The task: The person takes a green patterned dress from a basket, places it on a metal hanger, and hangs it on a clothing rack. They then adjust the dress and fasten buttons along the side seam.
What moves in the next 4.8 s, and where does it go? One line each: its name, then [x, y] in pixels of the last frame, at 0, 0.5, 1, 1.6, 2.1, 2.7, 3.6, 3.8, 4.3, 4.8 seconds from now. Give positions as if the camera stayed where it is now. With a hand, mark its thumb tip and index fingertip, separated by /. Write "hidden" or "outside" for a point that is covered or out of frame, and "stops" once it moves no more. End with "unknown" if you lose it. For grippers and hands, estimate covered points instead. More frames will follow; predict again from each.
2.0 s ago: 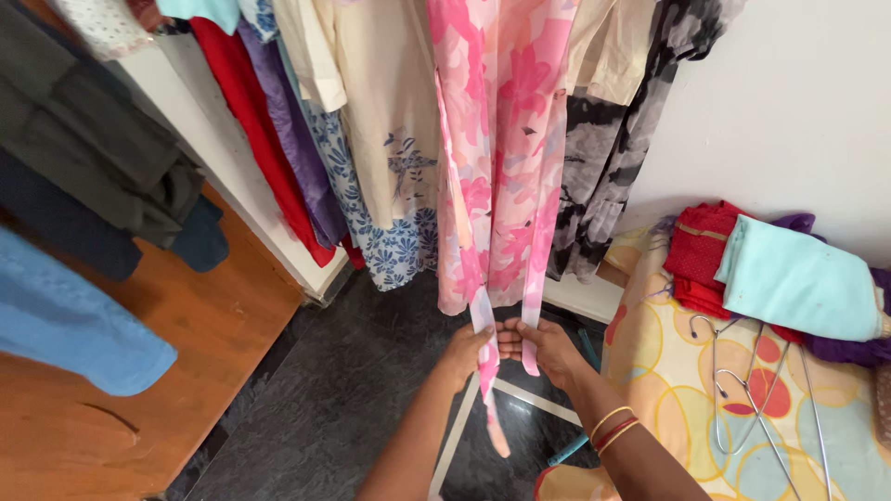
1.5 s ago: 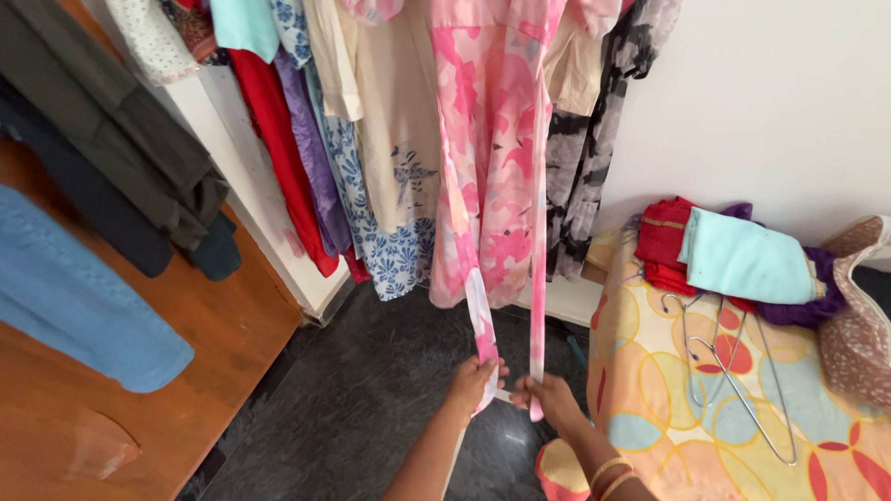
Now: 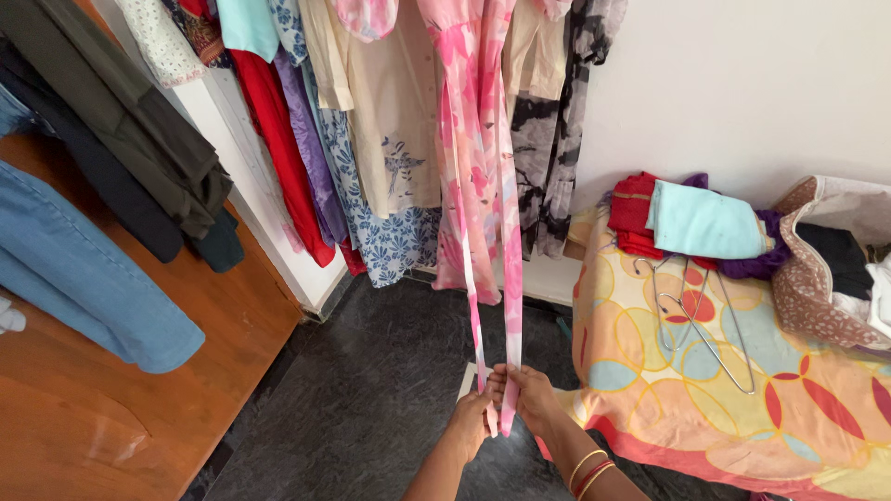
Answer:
pink floral dress: [473, 118] [480, 101] [478, 97] [478, 97] [478, 97] [478, 97] [505, 57] [502, 62] [508, 66] [494, 69]
left hand: [489, 383]/[502, 395] [493, 369]/[504, 384] [495, 388]/[469, 371] [538, 406]/[527, 394] [527, 351]/[526, 346] [435, 166]/[441, 164] [469, 69]/[478, 59] [460, 76]/[469, 67] [467, 81]/[478, 78] [400, 85]/[393, 86]
right hand: [511, 364]/[498, 372] [494, 347]/[487, 351] [510, 364]/[520, 356] [613, 396]/[611, 393] [618, 334]/[608, 331] [562, 151]/[550, 150] [555, 53]/[548, 44] [555, 64]/[543, 56] [567, 79]/[554, 68] [579, 59]/[586, 58]

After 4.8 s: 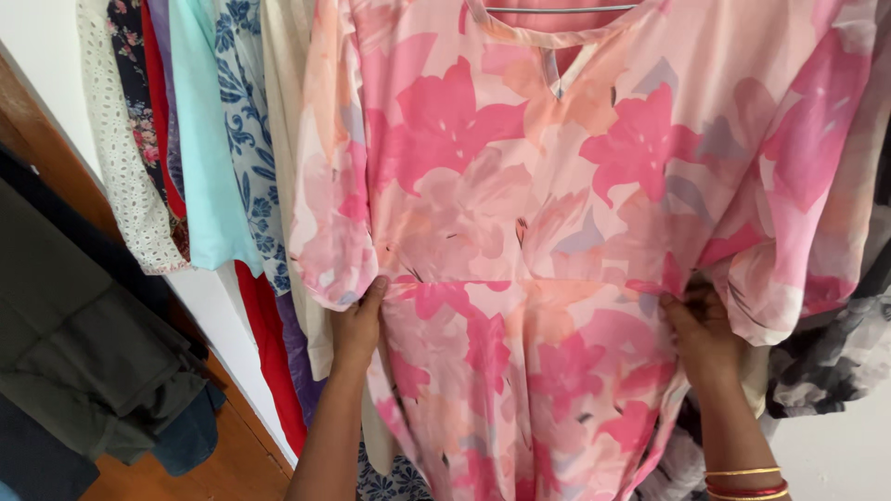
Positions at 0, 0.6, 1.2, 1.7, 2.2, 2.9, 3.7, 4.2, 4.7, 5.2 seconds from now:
pink floral dress: [529, 278] [513, 300] [510, 330] [525, 359] outside stops
left hand: [384, 283]/[378, 276] [382, 284]/[376, 288] [390, 278]/[382, 264] [423, 409]/[428, 403] outside outside outside outside outside outside
right hand: [662, 299]/[673, 298] [627, 315]/[643, 303] [660, 399]/[650, 403] [610, 458]/[610, 459] outside outside outside outside outside outside

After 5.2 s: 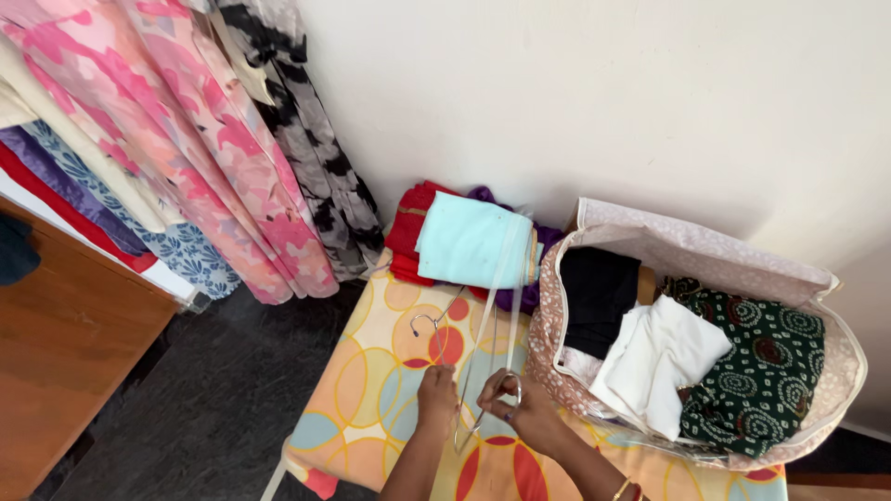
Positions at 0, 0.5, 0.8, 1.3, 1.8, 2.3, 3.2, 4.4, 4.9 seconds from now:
green patterned dress: [759, 369] [759, 369] [759, 369] [759, 369] [759, 369] [759, 369] [759, 369] [705, 361] [591, 349]
metal hanger: [494, 341] [724, 295] [689, 323] [614, 367] [587, 335] [587, 331] [603, 326] [632, 310] [651, 254]
metal hanger: [457, 341] [423, 342] stops
white folded garment: [664, 362] [664, 362] [664, 362] [664, 362] [664, 362] [655, 358] [692, 330] [679, 322] [679, 322]
left hand: [448, 370]/[453, 373] [412, 366]/[392, 355] [505, 318]/[498, 293] [601, 340]/[598, 335] [580, 330]/[577, 299] [589, 382]/[591, 338] [580, 360]/[577, 331] [586, 357]/[582, 333] [531, 335]/[534, 339]
right hand: [485, 406]/[488, 398] [613, 332]/[599, 309] [672, 334]/[661, 314] [652, 365]/[649, 352] [741, 397]/[791, 406] [634, 297]/[664, 284] [646, 340]/[646, 325] [704, 347]/[722, 349] [614, 366]/[620, 355]

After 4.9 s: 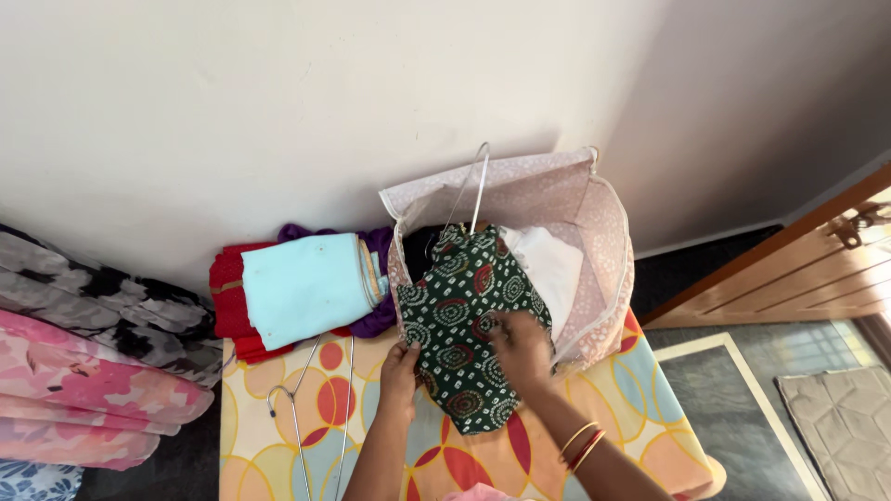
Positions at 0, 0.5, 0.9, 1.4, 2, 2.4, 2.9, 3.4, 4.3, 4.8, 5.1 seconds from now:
green patterned dress: [471, 327] [474, 330] [422, 337] [419, 346] [419, 344] [392, 311] [445, 320] [416, 320] [339, 254] [417, 322] [414, 320]
left hand: [416, 344]/[421, 344] [416, 358]/[416, 350] [337, 359]/[365, 343] [360, 382]/[316, 347] [332, 342]/[339, 326] [226, 312]/[250, 294] [384, 335]/[397, 318] [300, 275]/[311, 259] [96, 267]/[139, 244] [281, 353]/[284, 343] [278, 353]/[279, 343]
right hand: [495, 332]/[496, 317] [538, 311]/[543, 315] [358, 415]/[363, 406] [475, 372]/[518, 340] [494, 334]/[499, 331] [568, 292]/[592, 276] [408, 360]/[400, 316] [409, 359]/[411, 353] [583, 162]/[586, 139] [554, 352]/[552, 347] [528, 330]/[539, 319]

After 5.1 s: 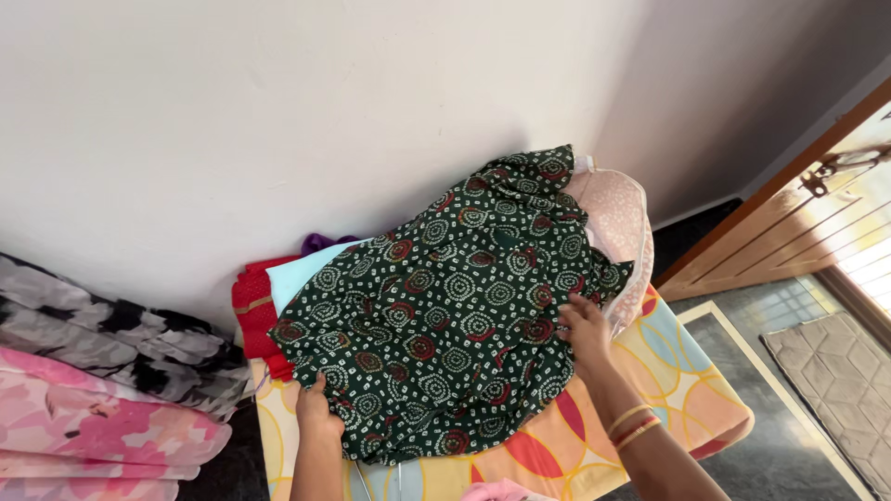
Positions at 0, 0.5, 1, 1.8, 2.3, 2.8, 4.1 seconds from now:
green patterned dress: [452, 317] [456, 311] [447, 314] [444, 310] [449, 311] [473, 308] [428, 423]
left hand: [321, 372]/[318, 362] [418, 341]/[410, 319] [406, 330]/[417, 332] [410, 334]/[425, 339] [434, 365]/[395, 300] [470, 324]/[474, 311] outside
right hand: [565, 308]/[572, 298] [437, 356]/[433, 347] [466, 368]/[483, 343] [450, 361]/[468, 327] [487, 294]/[475, 286] [484, 352]/[483, 316] [511, 363]/[507, 345]

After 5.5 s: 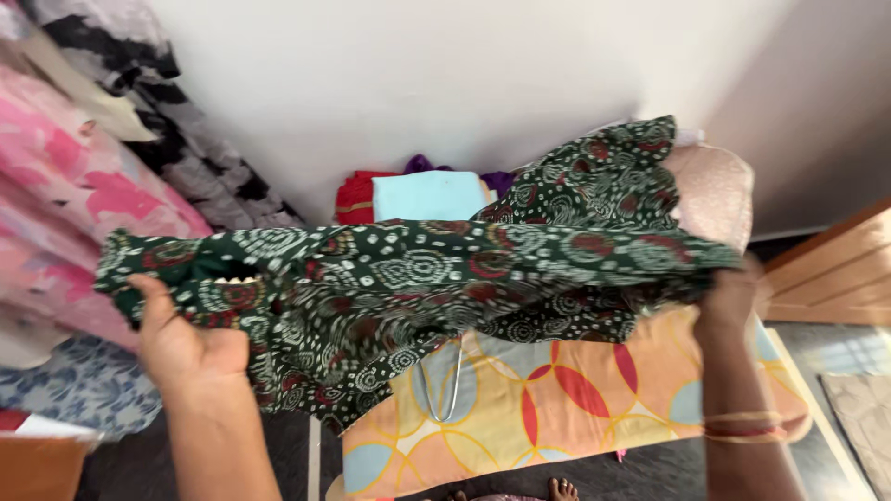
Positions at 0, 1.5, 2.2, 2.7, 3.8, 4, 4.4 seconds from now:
green patterned dress: [418, 285] [593, 263] [597, 267] [607, 283] [571, 372] [574, 362] [574, 362]
metal hanger: [440, 383] [440, 383] [440, 383] [440, 383] [395, 261] [489, 290] [575, 313]
left hand: [129, 274]/[156, 249] [500, 245]/[494, 250] [448, 365]/[419, 354] [409, 399]/[393, 390] [313, 362]/[323, 369] [398, 348]/[402, 368] [477, 315]/[465, 333]
right hand: [718, 266]/[722, 247] [648, 202]/[643, 187] [503, 308]/[495, 294] [526, 316]/[533, 286] [515, 348]/[528, 318] [556, 304]/[599, 270] [580, 292]/[583, 289]

